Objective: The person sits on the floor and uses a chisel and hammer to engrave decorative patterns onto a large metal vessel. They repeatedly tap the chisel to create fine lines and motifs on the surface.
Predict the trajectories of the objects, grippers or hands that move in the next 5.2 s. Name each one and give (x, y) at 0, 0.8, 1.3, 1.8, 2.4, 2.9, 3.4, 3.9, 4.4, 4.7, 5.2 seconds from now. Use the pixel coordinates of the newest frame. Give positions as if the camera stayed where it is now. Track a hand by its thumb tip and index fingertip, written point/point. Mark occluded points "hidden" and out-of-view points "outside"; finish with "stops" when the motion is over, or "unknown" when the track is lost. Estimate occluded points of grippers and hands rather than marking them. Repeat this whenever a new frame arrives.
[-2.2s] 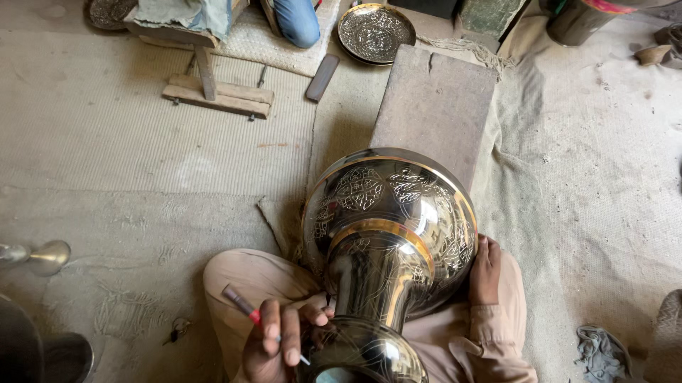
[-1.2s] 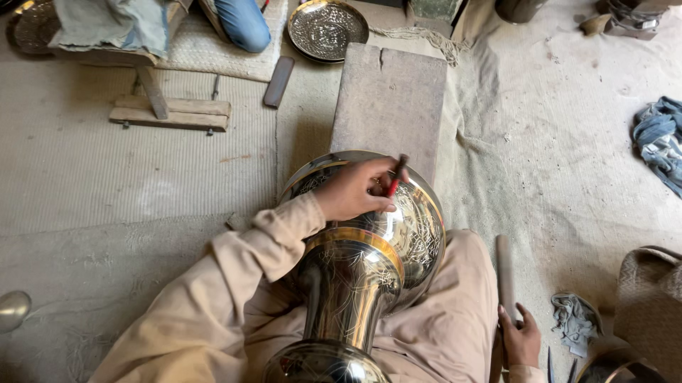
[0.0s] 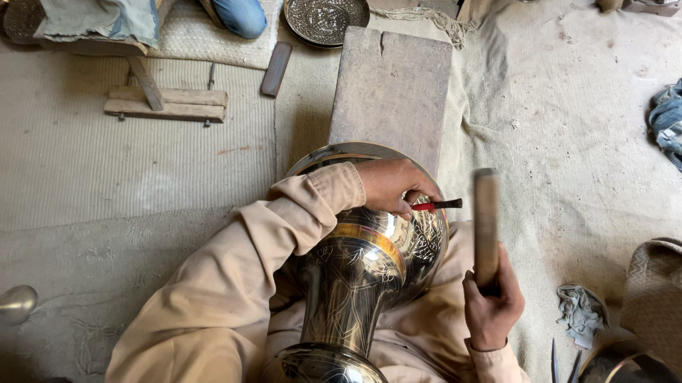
small chisel with red band: (432, 206) (430, 205) (421, 200) (412, 199) (350, 177) (354, 173) (360, 171) (366, 173) (371, 176) (375, 179) (358, 181)
wooden mallet stick: (486, 238) (478, 235) (491, 229) (510, 220) (445, 204) (451, 142) (443, 134) (461, 140) (473, 166) (474, 169) (484, 192)
left hand: (406, 221)/(440, 203) (407, 222)/(435, 204) (407, 220)/(434, 197) (398, 218)/(421, 191) (368, 188)/(349, 166) (372, 184)/(356, 166) (376, 185)/(364, 169) (382, 188)/(369, 169) (384, 196)/(376, 175) (384, 197)/(381, 174) (375, 194)/(359, 173)
right hand: (467, 276)/(502, 248) (471, 274)/(502, 242) (477, 269)/(507, 236) (483, 264)/(508, 230) (465, 223)/(450, 190) (455, 135)/(409, 116) (460, 131)/(411, 107) (472, 142)/(437, 126) (483, 163)/(445, 132) (485, 170)/(455, 141) (492, 203)/(456, 165)

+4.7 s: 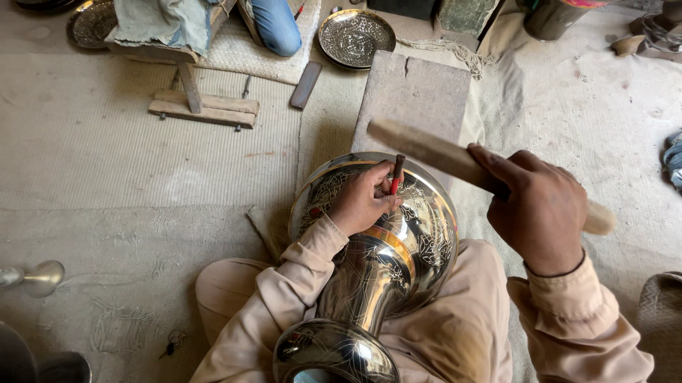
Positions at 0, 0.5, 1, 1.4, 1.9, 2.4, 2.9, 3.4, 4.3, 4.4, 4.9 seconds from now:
small chisel with red band: (395, 182) (379, 183) (381, 183) (401, 181) (428, 193) (435, 208) (426, 191) (434, 199) (427, 190) (423, 185) (384, 181)
wooden mallet stick: (490, 174) (498, 200) (489, 165) (514, 178) (501, 230) (503, 249) (527, 218) (470, 248) (519, 224) (524, 216) (471, 220)
left hand: (403, 200)/(402, 178) (394, 196)/(381, 176) (398, 194)/(382, 177) (407, 202)/(407, 179) (413, 213)/(438, 189) (414, 222)/(445, 216) (413, 212)/(436, 185) (414, 217)/(447, 195) (414, 211)/(439, 184) (412, 209)/(432, 182) (399, 195)/(389, 179)
right hand: (501, 177)/(474, 148) (506, 211)/(473, 173) (495, 163)/(451, 136) (517, 168)/(486, 145) (505, 264)/(517, 226) (496, 284)/(527, 258) (503, 256)/(535, 222) (469, 281)/(486, 247) (493, 261)/(530, 234) (499, 254)/(534, 224) (480, 249)/(490, 211)

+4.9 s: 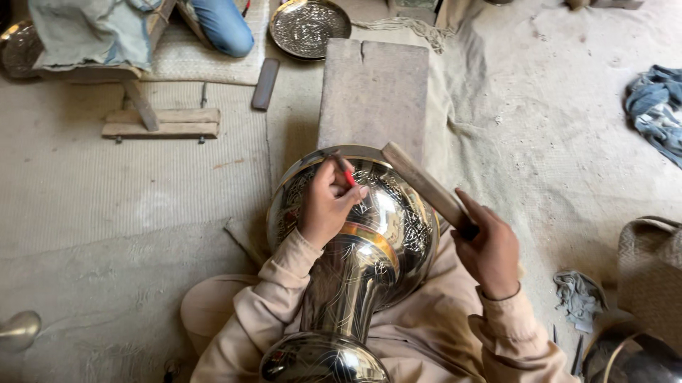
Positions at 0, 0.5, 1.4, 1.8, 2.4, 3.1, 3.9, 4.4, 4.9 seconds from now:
small chisel with red band: (348, 177) (345, 176) (214, 210) (210, 225) (252, 208) (267, 199) (296, 197) stops
wooden mallet stick: (443, 202) (465, 200) (469, 231) (468, 229) stops
left hand: (366, 188)/(354, 173) (364, 188)/(350, 173) (229, 206)/(213, 198) (227, 223)/(206, 212) (273, 212)/(253, 194) (286, 203)/(267, 184) (314, 206)/(299, 184) stops
right hand: (456, 230)/(460, 190) (450, 243)/(471, 211) (440, 260)/(449, 240) (438, 258)/(448, 239) (439, 257)/(450, 237) stops

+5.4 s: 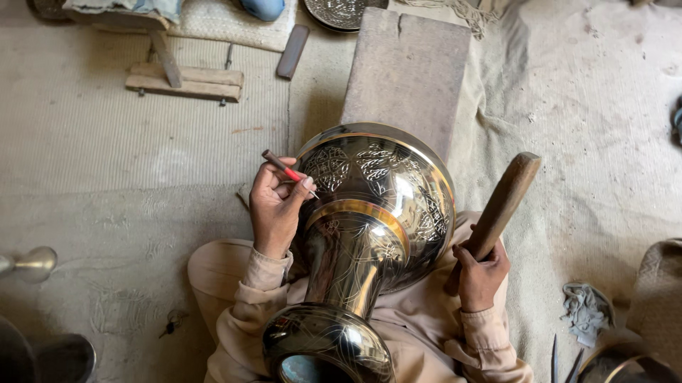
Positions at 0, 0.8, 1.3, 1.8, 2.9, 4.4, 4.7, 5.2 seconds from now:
small chisel with red band: (291, 173) (316, 169) (306, 166) (367, 161) (376, 157) (440, 168) (441, 172) (437, 165)
wooden mallet stick: (493, 221) (490, 218) (486, 204) (457, 130) (488, 119) (503, 211) (517, 207) (507, 195)
left hand: (307, 180)/(294, 162) (333, 179)/(318, 158) (326, 175)/(309, 159) (386, 171)/(368, 155) (394, 167)/(381, 157) (421, 189)/(454, 167) (418, 186)/(449, 177) (422, 184)/(445, 169)
right hand: (457, 247)/(472, 229) (455, 246)/(468, 230) (454, 234)/(467, 214) (474, 175)/(486, 124) (467, 114)/(427, 91) (482, 247)/(513, 218) (494, 245)/(525, 218) (494, 234)/(517, 199)

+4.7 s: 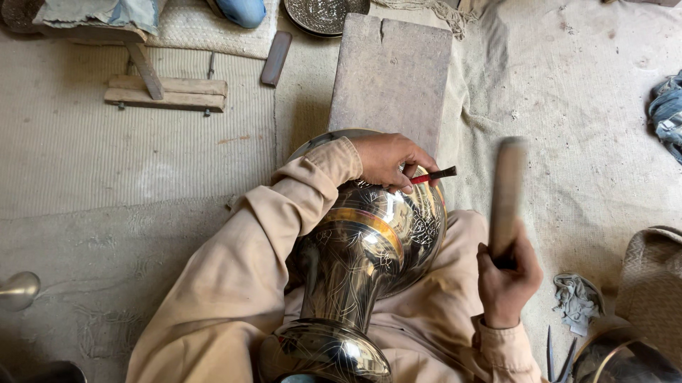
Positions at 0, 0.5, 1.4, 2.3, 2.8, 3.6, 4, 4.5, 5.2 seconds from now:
small chisel with red band: (428, 177) (424, 170) (367, 147) (378, 145) (386, 148) (370, 143) (379, 141) (386, 141) (419, 153)
wooden mallet stick: (505, 209) (495, 198) (461, 188) (483, 117) (483, 112) (466, 112) (473, 98) (500, 126) (489, 187)
left hand: (407, 192)/(437, 182) (410, 190)/(433, 173) (382, 162)/(371, 141) (389, 162)/(382, 143) (395, 169)/(388, 148) (387, 156)/(374, 140) (391, 160)/(379, 146) (398, 160)/(391, 143) (413, 176)/(430, 153)
right hand: (483, 247)/(513, 220) (484, 236)/(504, 202) (476, 203)/(467, 172) (475, 107)/(449, 90) (490, 115)/(469, 84) (480, 115)/(447, 94) (472, 103)/(452, 85) (499, 116)/(473, 95) (496, 220)/(505, 186)

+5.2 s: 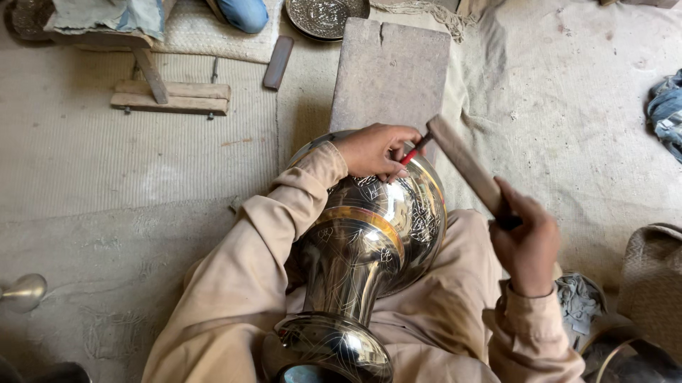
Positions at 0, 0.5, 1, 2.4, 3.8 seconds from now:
small chisel with red band: (411, 153) (418, 161) (416, 163) (411, 161) (368, 149)
wooden mallet stick: (482, 185) (480, 192) (487, 186) (488, 185) (451, 181)
left hand: (406, 176)/(423, 153) (404, 183)/(432, 165) (399, 182)/(428, 164) (396, 184)/(418, 160) (385, 163)/(371, 146)
right hand: (490, 218)/(497, 184) (484, 233)/(507, 199) (475, 229)/(502, 194) (471, 225)/(491, 192) (468, 195)/(457, 164)

